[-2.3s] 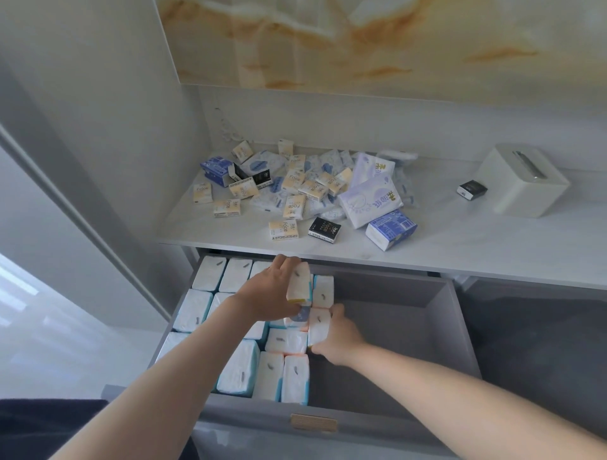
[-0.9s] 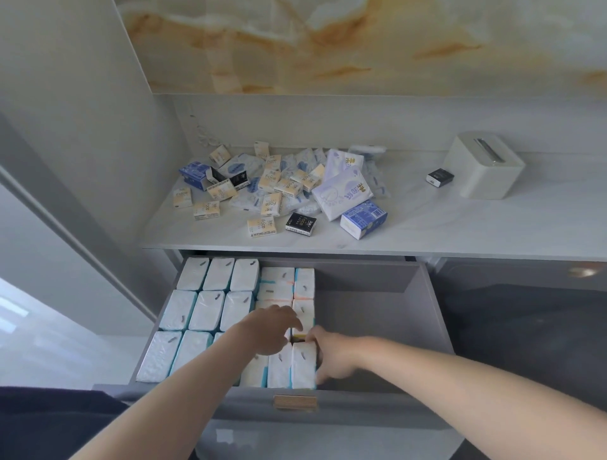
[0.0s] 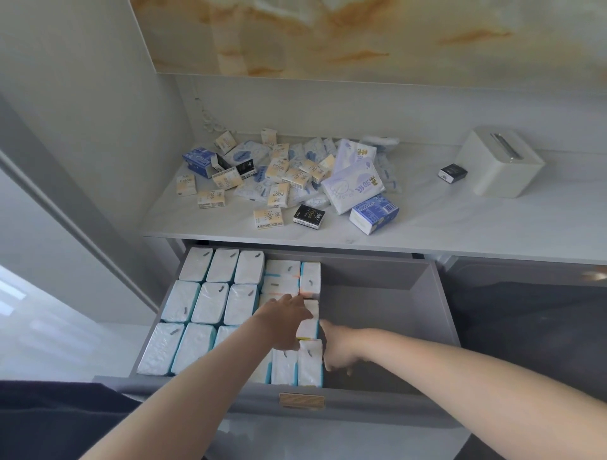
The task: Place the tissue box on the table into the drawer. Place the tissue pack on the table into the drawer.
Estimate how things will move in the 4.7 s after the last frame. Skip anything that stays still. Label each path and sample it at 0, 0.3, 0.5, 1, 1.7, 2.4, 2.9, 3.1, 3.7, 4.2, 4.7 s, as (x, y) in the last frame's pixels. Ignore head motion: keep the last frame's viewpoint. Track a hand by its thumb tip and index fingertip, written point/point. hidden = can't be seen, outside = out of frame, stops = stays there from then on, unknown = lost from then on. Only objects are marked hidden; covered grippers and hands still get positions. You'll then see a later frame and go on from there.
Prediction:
lavender tissue pack: (353, 185) (353, 185) (353, 185) (352, 184) (351, 208) (384, 293) (380, 287) (391, 289) (385, 282) (393, 282) (393, 282)
left hand: (300, 342)/(314, 309) (322, 292)/(327, 277) (334, 243)/(337, 234) (339, 199)/(324, 174) (343, 218)/(342, 199) (359, 298)/(368, 276) (367, 307)/(369, 287) (367, 299)/(371, 287) (375, 287)/(380, 278) (347, 182)/(348, 169) (337, 174)/(329, 166)
right hand: (327, 365)/(317, 329) (337, 293)/(326, 280) (353, 229)/(343, 225) (367, 198)/(373, 179) (365, 205)/(364, 189) (412, 296)/(402, 283) (401, 297)/(398, 276) (390, 302)/(391, 308) (402, 281)/(394, 276) (374, 190)/(373, 180) (364, 181)/(362, 158)

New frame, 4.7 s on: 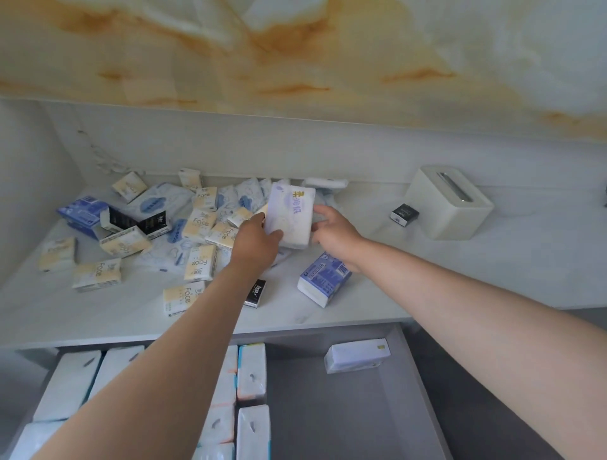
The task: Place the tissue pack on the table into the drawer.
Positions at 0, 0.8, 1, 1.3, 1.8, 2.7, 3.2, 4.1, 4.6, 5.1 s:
lavender tissue pack: (289, 215) (314, 293) (329, 325) (349, 382) (349, 377) (358, 374) stops
blue tissue pack: (324, 278) (324, 278) (324, 278) (324, 278) (324, 278) (324, 278) (315, 285) (318, 436) outside outside
left hand: (278, 230)/(268, 219) (296, 301)/(284, 246) (314, 341)/(304, 319) (330, 403)/(332, 374) (348, 395)/(337, 351) (334, 326)/(337, 321) (317, 324)/(292, 267) outside/(316, 404) outside outside
right hand: (312, 238)/(307, 209) (338, 308)/(324, 272) (357, 341)/(333, 307) (376, 391)/(358, 376) (383, 374)/(365, 354) (357, 320)/(351, 321) (345, 305)/(321, 269) (340, 445)/(327, 416) outside outside

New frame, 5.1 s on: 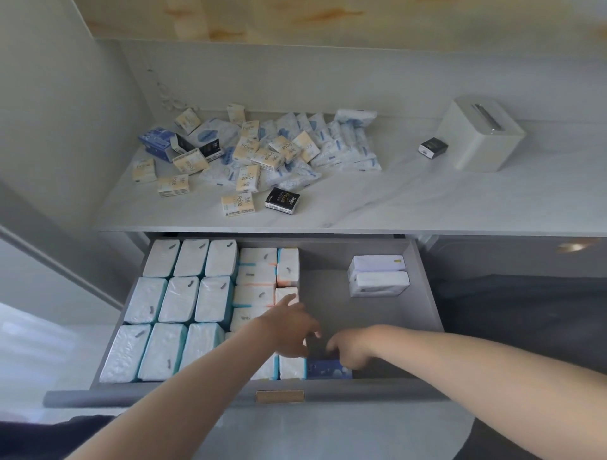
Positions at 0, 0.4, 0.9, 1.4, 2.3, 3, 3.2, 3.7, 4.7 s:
blue tissue pack: (159, 143) (159, 143) (159, 143) (158, 138) (187, 120) (291, 238) (299, 254) (339, 341) (331, 364)
left hand: (310, 348)/(319, 334) (314, 333)/(322, 334) (240, 205)/(243, 198) (152, 150)/(143, 132) (163, 147)/(169, 104) (282, 249)/(283, 223) (295, 272)/(297, 240) (325, 346)/(330, 322) (279, 219)/(288, 216)
right hand: (348, 357)/(330, 354) (335, 336)/(331, 343) (270, 206)/(260, 210) (182, 154)/(180, 131) (190, 128)/(181, 100) (294, 259)/(278, 214) (299, 271)/(302, 238) (364, 347)/(346, 321) (316, 220)/(301, 222)

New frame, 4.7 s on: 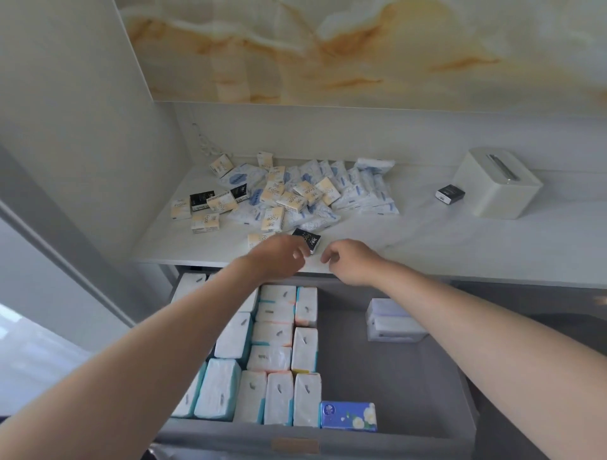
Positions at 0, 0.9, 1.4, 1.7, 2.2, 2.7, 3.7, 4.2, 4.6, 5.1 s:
pair of flat white tissue packs with blue labels: (316, 219) (299, 218) (326, 174) (322, 178) (339, 242) (348, 310) (338, 308) (338, 300) stops
left hand: (301, 260)/(309, 256) (284, 227)/(277, 209) (297, 216)/(297, 207) (310, 176)/(301, 173) (343, 245)/(327, 214) (347, 319)/(339, 302) (317, 307)/(323, 293) (349, 258)/(343, 254) (335, 198)/(339, 177) (337, 207)/(339, 177)
right hand: (336, 262)/(322, 263) (293, 215)/(304, 211) (337, 182)/(345, 172) (339, 192)/(343, 183) (349, 257)/(350, 233) (359, 316)/(363, 304) (359, 313)/(355, 297) (378, 239)/(368, 238) (374, 194)/(380, 183) (346, 183)/(355, 189)

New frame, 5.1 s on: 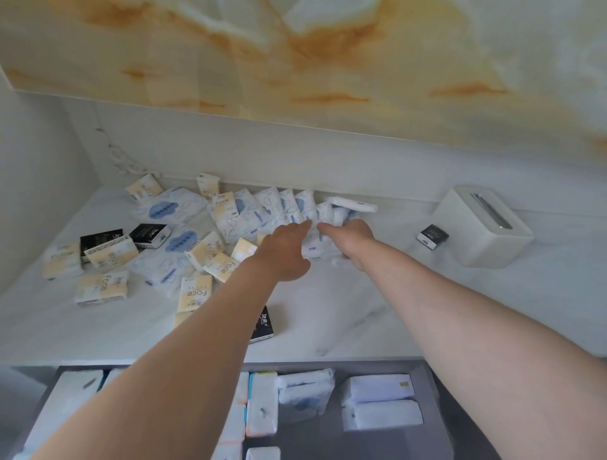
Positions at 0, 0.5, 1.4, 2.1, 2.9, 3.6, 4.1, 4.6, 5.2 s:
pair of flat white tissue packs with blue labels: (322, 237) (339, 253) (354, 403) (316, 455) (313, 420) stops
pair of flat white tissue packs with blue labels: (341, 216) (341, 216) (341, 216) (341, 216) (341, 216) (341, 216) (342, 243) (349, 261) (326, 341)
left hand: (306, 258)/(308, 216) (316, 238)/(297, 211) (345, 391)/(347, 338) (299, 459)/(316, 419) (300, 420)/(307, 372) (339, 332)/(337, 296) (341, 264)/(341, 230) (345, 276)/(345, 252) (310, 369)/(307, 300)
right hand: (318, 226)/(329, 231) (352, 266)/(349, 249) (372, 393)/(364, 318) (333, 457)/(328, 423) (332, 433)/(329, 377) (383, 313)/(366, 309) (354, 239)/(369, 240) (361, 266)/(371, 263) (356, 375)/(348, 329)

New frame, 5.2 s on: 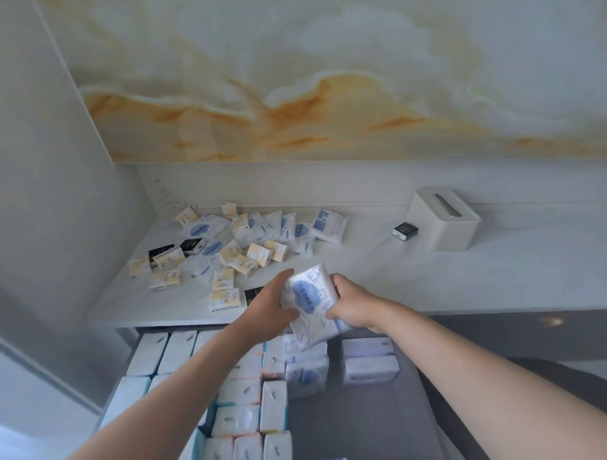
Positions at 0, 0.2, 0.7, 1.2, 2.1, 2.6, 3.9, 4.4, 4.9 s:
pair of flat white tissue packs with blue labels: (313, 304) (307, 329) (319, 390) (312, 388) stops
pair of flat white tissue packs with blue labels: (328, 226) (328, 226) (328, 226) (328, 226) (328, 226) (329, 224) (321, 262) (319, 272) (304, 304)
left hand: (295, 311)/(292, 269) (290, 341)/(290, 307) (300, 394)/(307, 371) (298, 380)/(302, 341) (315, 318)/(319, 297) (305, 262)/(306, 241) (306, 252)/(298, 239) (312, 262)/(294, 246) (292, 296)/(288, 271)
right hand: (326, 315)/(323, 289) (315, 342)/(314, 317) (338, 389)/(329, 372) (329, 390)/(334, 355) (330, 312)/(321, 313) (335, 254)/(329, 229) (331, 237)/(337, 221) (329, 268)/(327, 251) (316, 305)/(300, 273)

